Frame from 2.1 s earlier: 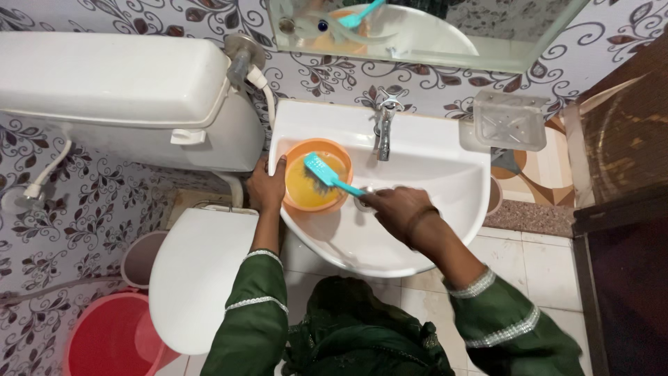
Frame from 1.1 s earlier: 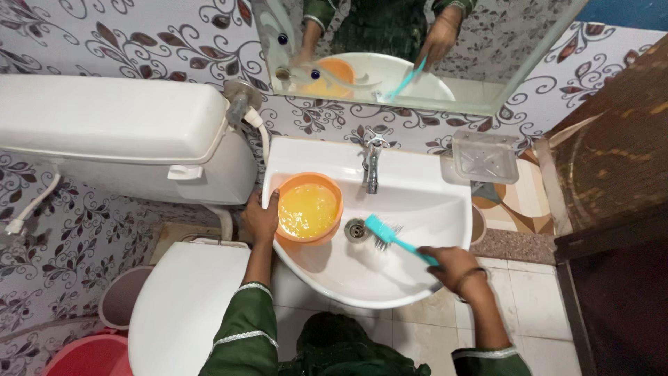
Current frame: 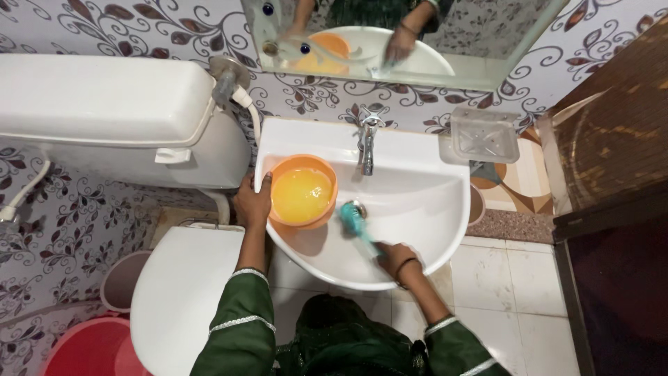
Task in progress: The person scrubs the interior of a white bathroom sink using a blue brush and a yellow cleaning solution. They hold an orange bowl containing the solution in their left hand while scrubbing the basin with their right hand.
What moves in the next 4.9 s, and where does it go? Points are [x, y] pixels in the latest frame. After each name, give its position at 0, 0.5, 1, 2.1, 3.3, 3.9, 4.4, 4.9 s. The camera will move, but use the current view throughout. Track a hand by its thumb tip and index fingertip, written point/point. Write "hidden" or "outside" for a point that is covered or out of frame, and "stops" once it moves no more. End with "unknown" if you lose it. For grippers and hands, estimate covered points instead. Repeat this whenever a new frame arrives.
turquoise scrub brush: [360, 231] [393, 224] [398, 226] [392, 225] [341, 244] [383, 237] [388, 236] [396, 233]
right hand: [379, 259]/[376, 244] [396, 256]/[394, 240] [411, 259]/[411, 246] [398, 261]/[401, 239] [355, 271]/[351, 250] [387, 266]/[387, 251] [389, 265]/[392, 252] [400, 263]/[400, 244]

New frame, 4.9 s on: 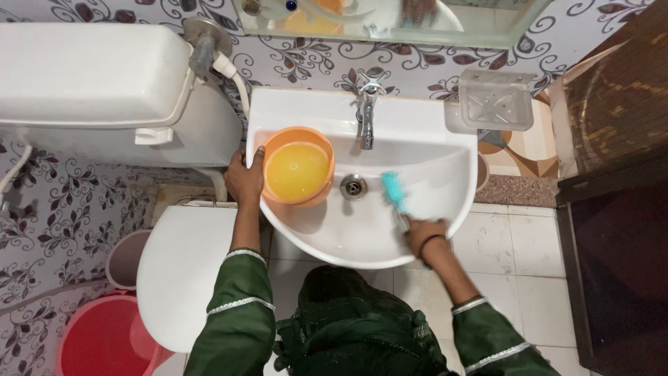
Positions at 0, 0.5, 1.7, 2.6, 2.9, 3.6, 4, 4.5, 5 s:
turquoise scrub brush: [399, 203] [401, 201] [379, 205] [411, 183] [342, 219] [413, 193] [373, 213] [375, 211] [393, 201]
right hand: [403, 233]/[403, 214] [412, 233]/[408, 213] [385, 234]/[383, 213] [413, 225]/[411, 203] [360, 250]/[354, 228] [411, 231]/[406, 213] [383, 242]/[377, 222] [387, 239]/[382, 220] [401, 231]/[398, 212]

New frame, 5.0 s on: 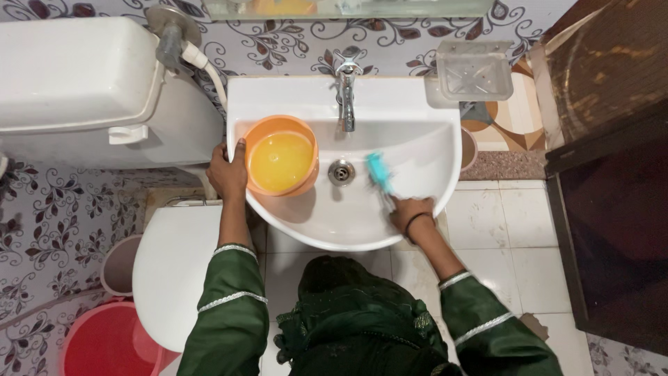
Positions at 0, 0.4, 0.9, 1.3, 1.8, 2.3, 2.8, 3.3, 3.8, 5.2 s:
turquoise scrub brush: [383, 183] [350, 197] [370, 192] [333, 199] [331, 203] [332, 199] [330, 201] [326, 201] [325, 203] [359, 189]
right hand: [392, 213]/[388, 194] [367, 224]/[361, 204] [376, 217]/[374, 200] [348, 233]/[343, 211] [345, 231]/[339, 210] [349, 232]/[342, 211] [344, 228]/[339, 209] [340, 229]/[335, 211] [346, 230]/[340, 210] [371, 216]/[366, 198]

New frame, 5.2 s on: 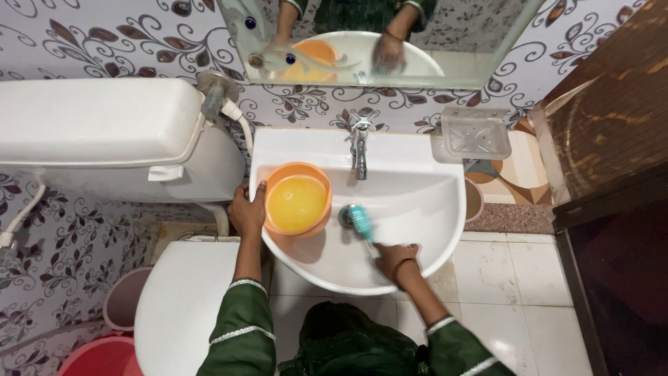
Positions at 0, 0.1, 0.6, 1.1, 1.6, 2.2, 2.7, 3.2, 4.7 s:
turquoise scrub brush: [366, 233] [339, 243] [341, 241] [344, 234] [357, 233] [335, 240] [334, 244] [338, 242] [349, 233]
right hand: [377, 259]/[373, 242] [355, 269]/[351, 252] [353, 265]/[350, 250] [356, 263]/[354, 246] [365, 260]/[367, 243] [354, 271]/[348, 251] [349, 273]/[343, 251] [351, 271]/[345, 250] [359, 262]/[358, 242]

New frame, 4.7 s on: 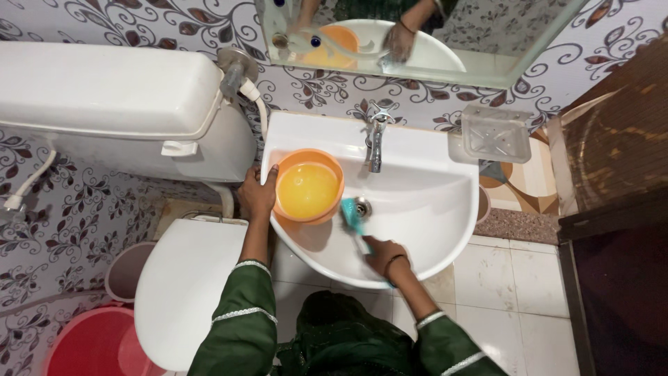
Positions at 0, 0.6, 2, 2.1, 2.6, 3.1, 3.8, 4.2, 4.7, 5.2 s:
turquoise scrub brush: [356, 227] [340, 236] [379, 223] [345, 231] [355, 224] [360, 226] [348, 236] [346, 231] [346, 232] [352, 227]
right hand: [364, 256]/[364, 236] [354, 264]/[350, 242] [385, 249]/[385, 232] [354, 259]/[351, 239] [366, 253]/[364, 235] [371, 253]/[369, 237] [362, 265]/[357, 246] [356, 260]/[356, 237] [355, 259]/[353, 241] [363, 257]/[362, 238]

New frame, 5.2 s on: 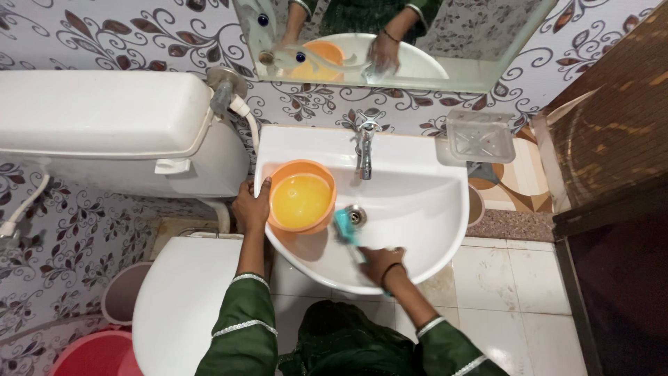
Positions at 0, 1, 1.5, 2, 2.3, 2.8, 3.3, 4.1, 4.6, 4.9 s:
turquoise scrub brush: [350, 237] [364, 234] [369, 234] [365, 234] [398, 229] [388, 232] [380, 234] [346, 236] [362, 233] [383, 233]
right hand: [362, 266]/[360, 248] [375, 258]/[373, 242] [374, 259]/[374, 245] [368, 259]/[371, 244] [406, 258]/[404, 240] [392, 261]/[393, 246] [393, 263]/[388, 243] [359, 266]/[356, 248] [374, 260]/[371, 241] [393, 263]/[391, 242]

